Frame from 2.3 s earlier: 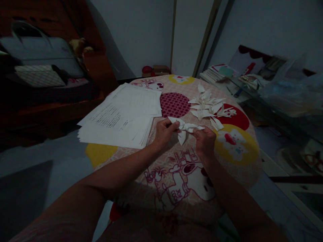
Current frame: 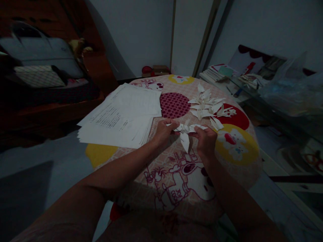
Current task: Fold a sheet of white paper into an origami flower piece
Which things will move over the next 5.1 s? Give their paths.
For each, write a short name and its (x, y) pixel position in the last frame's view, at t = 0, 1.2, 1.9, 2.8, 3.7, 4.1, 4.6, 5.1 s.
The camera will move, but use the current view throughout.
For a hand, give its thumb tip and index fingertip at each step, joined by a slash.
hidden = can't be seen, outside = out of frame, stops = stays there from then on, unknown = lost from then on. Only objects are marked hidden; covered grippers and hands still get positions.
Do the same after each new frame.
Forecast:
left hand: (181, 124)/(177, 127) (185, 125)/(181, 132) (186, 132)/(183, 133) (185, 130)/(185, 130) (187, 131)/(187, 133) (186, 128)/(186, 132) (185, 127)/(183, 129) (184, 125)/(181, 128)

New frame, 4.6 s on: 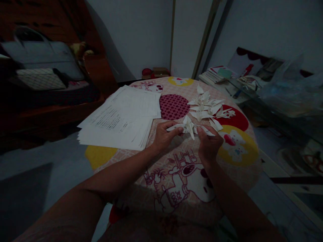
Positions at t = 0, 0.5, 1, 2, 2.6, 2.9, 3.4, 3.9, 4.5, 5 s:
white folded origami paper piece: (189, 126) (190, 130) (188, 132) (188, 130) (187, 130) (185, 127) (184, 133) (187, 134) (186, 134) (184, 133)
left hand: (184, 128)/(182, 131) (184, 126)/(180, 130) (183, 126)/(180, 129) (184, 128)/(181, 130) (182, 128)/(179, 130) (181, 125)/(177, 127) (183, 132)/(183, 131) (182, 135)/(181, 138) (182, 134)/(180, 138) (182, 131)/(182, 132)
right hand: (199, 128)/(198, 128) (200, 127)/(198, 129) (193, 126)/(192, 130) (189, 134)/(189, 132) (195, 125)/(188, 130) (188, 136)/(184, 125) (194, 132)/(190, 131) (196, 137)/(192, 137) (195, 138)/(190, 137) (194, 134)/(189, 131)

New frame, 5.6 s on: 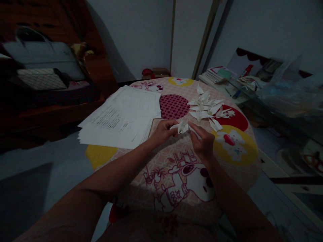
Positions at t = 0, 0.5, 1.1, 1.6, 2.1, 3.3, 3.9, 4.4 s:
white folded origami paper piece: (183, 127) (182, 130) (187, 130) (188, 131) (195, 132) (197, 131) (192, 132) (192, 135)
left hand: (183, 130)/(180, 131) (181, 131)/(179, 134) (185, 132)/(181, 134) (183, 130)/(180, 133) (188, 139)/(189, 139) (185, 131)/(186, 128) (188, 136)/(187, 132) (185, 135)/(188, 137)
right hand: (193, 131)/(187, 123) (185, 134)/(184, 132) (195, 128)/(198, 138) (196, 126)/(196, 131) unknown

